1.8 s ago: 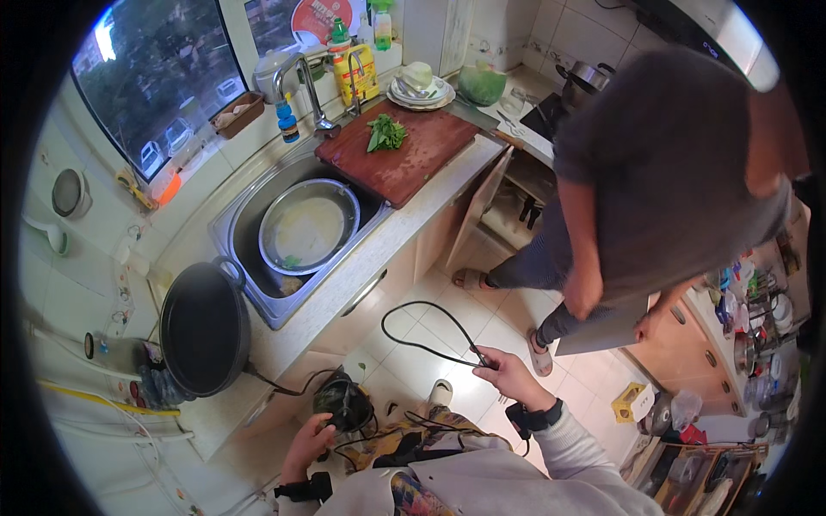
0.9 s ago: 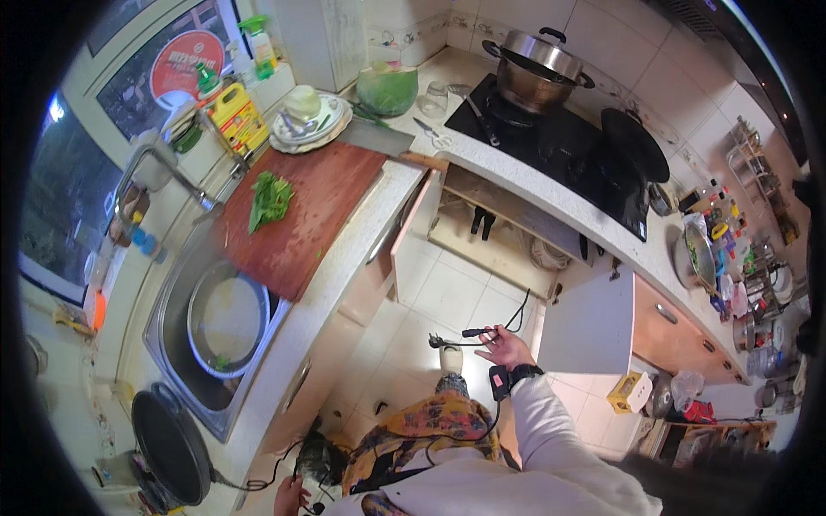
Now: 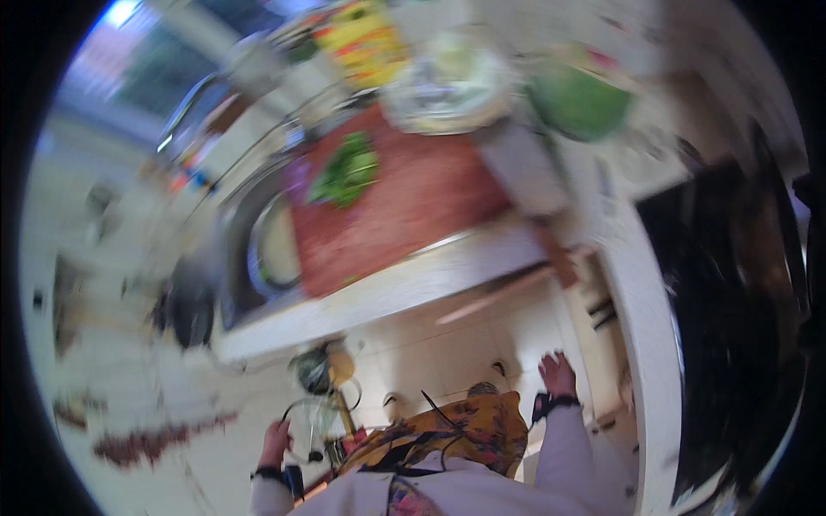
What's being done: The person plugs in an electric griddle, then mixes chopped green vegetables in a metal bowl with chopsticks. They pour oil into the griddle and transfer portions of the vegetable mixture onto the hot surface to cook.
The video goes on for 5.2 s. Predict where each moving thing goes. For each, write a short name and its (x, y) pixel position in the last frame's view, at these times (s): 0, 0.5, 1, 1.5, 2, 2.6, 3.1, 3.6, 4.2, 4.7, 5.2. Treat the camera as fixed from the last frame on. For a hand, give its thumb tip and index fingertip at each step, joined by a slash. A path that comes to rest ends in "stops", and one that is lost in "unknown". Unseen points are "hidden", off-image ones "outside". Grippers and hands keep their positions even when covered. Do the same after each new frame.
round black electric griddle: (190, 299) (190, 299) (190, 299) (190, 299) (190, 299) (190, 299) (190, 299) (190, 299) (235, 285) (215, 313) (200, 318)
black griddle cord with round plug: (310, 401) (291, 426) (233, 448) (192, 406) (147, 396) (130, 403) (123, 389) (137, 406) stops
left hand: (288, 421)/(290, 427) (236, 448)/(240, 442) (181, 453)/(176, 444) (173, 427)/(172, 423) (136, 395)/(136, 391) (105, 403)/(102, 419) (106, 399)/(100, 419) (108, 410)/(103, 420) (193, 369)/(196, 356) (190, 346)/(192, 340) (207, 343)/(201, 329)
right hand: (561, 353)/(554, 352) (361, 384)/(365, 381) (228, 455)/(231, 451) (144, 396)/(144, 396) (107, 374)/(106, 367) (102, 394)/(98, 391) (104, 391)/(98, 389) (103, 400)/(93, 390) (230, 251)/(242, 242) (220, 359)/(229, 359) (225, 368)/(233, 372)

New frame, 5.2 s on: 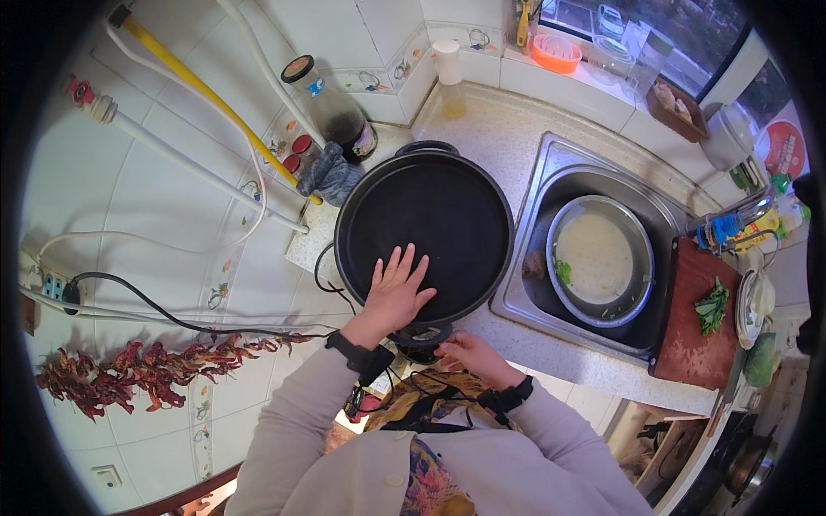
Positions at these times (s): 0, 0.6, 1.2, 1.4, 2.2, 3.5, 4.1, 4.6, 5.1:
left hand: (430, 293)/(424, 259) (445, 273)/(458, 248) (409, 273)/(428, 256) (409, 279)/(430, 261) (422, 274)/(448, 258) (392, 274)/(401, 260) (372, 266)/(389, 248) (346, 314)/(343, 301) (298, 380)/(295, 366)
right hand: (444, 346)/(440, 349) (435, 347)/(431, 350) (453, 335)/(445, 335) (453, 332)/(446, 331) unknown

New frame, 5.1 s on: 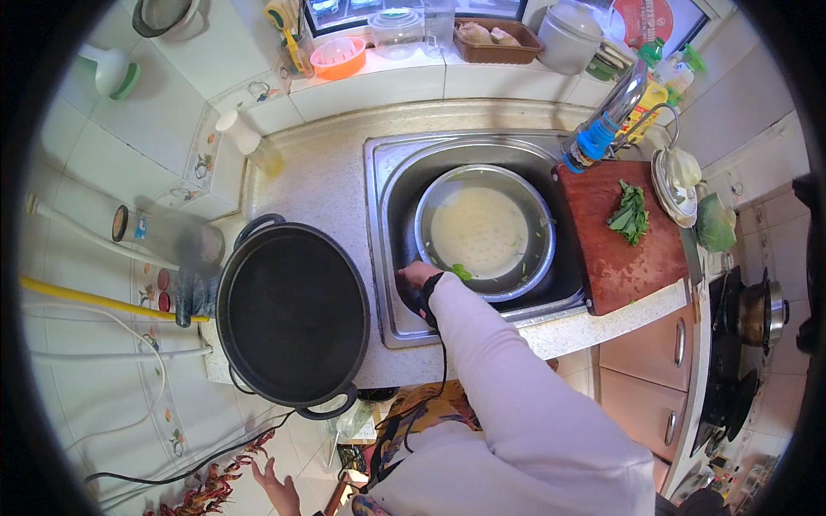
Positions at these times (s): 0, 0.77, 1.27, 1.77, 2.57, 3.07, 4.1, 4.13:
metal bowl of chopped greens: hidden hidden hidden hidden hidden (687, 496) (580, 513) (580, 510)
left hand: (285, 477)/(274, 468) (324, 438)/(325, 418) (402, 409)/(407, 386) (487, 428)/(483, 402) outside outside/(445, 498) (471, 466)/(463, 449) (456, 461)/(446, 443)
right hand: (399, 276)/(401, 280) (500, 380)/(493, 368) (487, 486)/(479, 481) (585, 497)/(585, 494) (678, 489)/(675, 486) (675, 489)/(675, 485) outside/(555, 512) outside/(556, 510)

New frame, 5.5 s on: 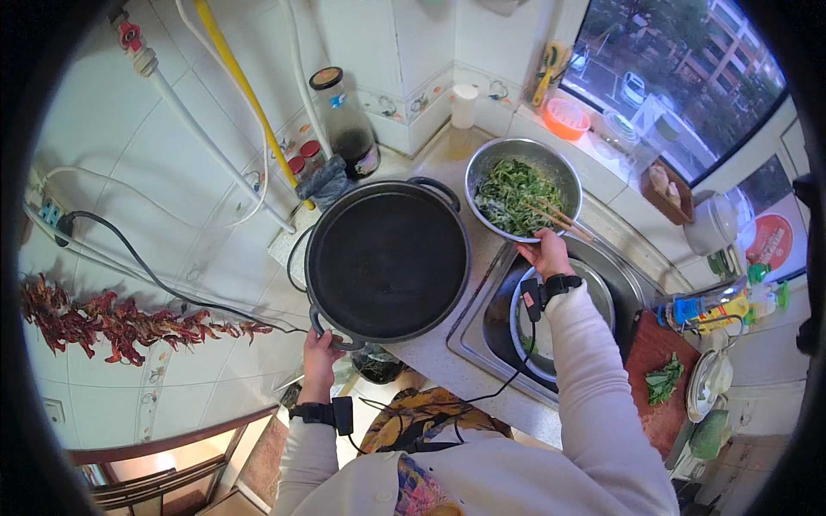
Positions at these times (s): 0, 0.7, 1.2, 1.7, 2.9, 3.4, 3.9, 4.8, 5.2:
metal bowl of chopped greens: (523, 190) (510, 183) (510, 183) (510, 183) (510, 183) (510, 183) (520, 188) (485, 388) (488, 388)
pair of wooden chopsticks: (561, 219) (561, 219) (561, 219) (561, 219) (561, 219) (561, 219) (561, 219) (534, 403) (552, 415)
left hand: (326, 329)/(327, 324) (286, 243)/(278, 229) (281, 275)/(276, 259) (277, 296)/(278, 282) (338, 307)/(345, 298) (315, 315)/(309, 289) (328, 365)/(322, 339) (427, 394)/(430, 360) (429, 391)/(427, 357)
right hand: (537, 233)/(531, 232) (508, 250)/(514, 244) (374, 229)/(379, 196) (326, 239)/(328, 206) (493, 291)/(504, 277) (530, 294)/(536, 286) (534, 237)/(533, 235) (538, 414)/(553, 397) (562, 420)/(560, 414)

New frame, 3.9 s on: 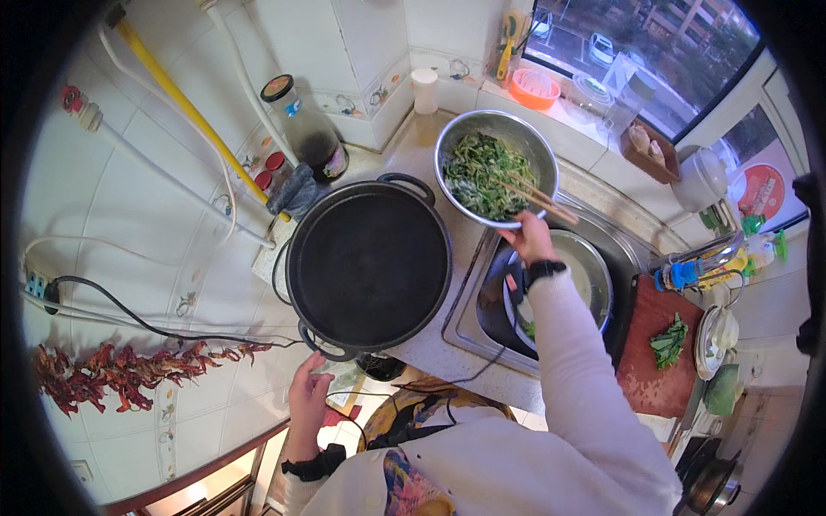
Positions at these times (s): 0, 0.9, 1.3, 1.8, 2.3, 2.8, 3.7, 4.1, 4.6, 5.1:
metal bowl of chopped greens: (496, 169) (487, 380) (490, 380) (491, 377) (490, 379) (491, 377) stops
pair of wooden chopsticks: (545, 201) (539, 387) (559, 398) (568, 379) (600, 385) (567, 399) (554, 390) (554, 380) (535, 379) (541, 362)
left hand: (329, 379)/(318, 354) (431, 392)/(429, 357) (432, 388)/(426, 354) (431, 383)/(426, 353) (436, 387)/(430, 354) stops
right hand: (518, 216)/(517, 214) (544, 399)/(557, 380) (569, 403)/(566, 397) (597, 375)/(583, 376) (639, 395)/(620, 397) (590, 400)/(581, 402) (568, 392)/(562, 389) (557, 384)/(556, 378) (538, 386)/(539, 377) (548, 365)/(548, 359)

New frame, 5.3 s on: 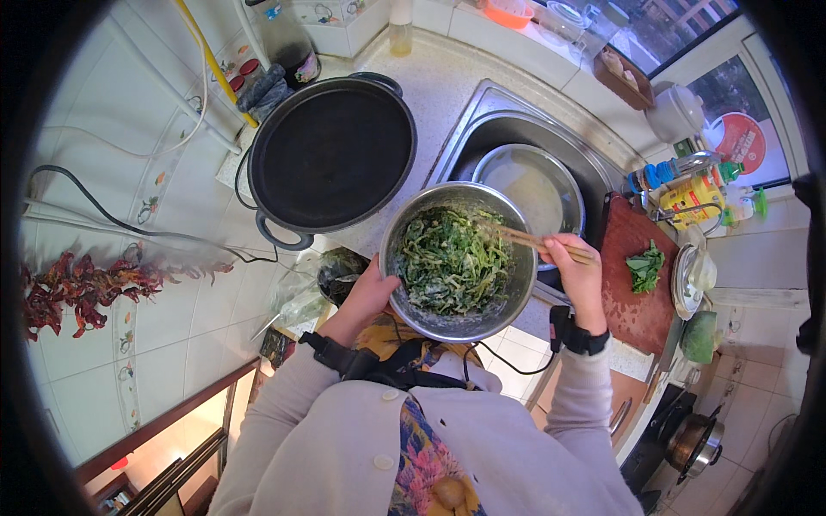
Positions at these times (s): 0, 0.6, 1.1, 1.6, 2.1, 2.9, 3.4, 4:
pair of wooden chopsticks: (539, 244) (486, 237) (469, 249) (466, 278) (465, 281) (511, 279) (528, 282) (479, 322)
right hand: (544, 243)/(539, 241) (493, 236)/(492, 232) (475, 246)/(475, 243) (465, 284)/(463, 277) (466, 285)/(463, 276) (510, 282)/(509, 274) (527, 290)/(524, 283) (483, 331)/(481, 322)

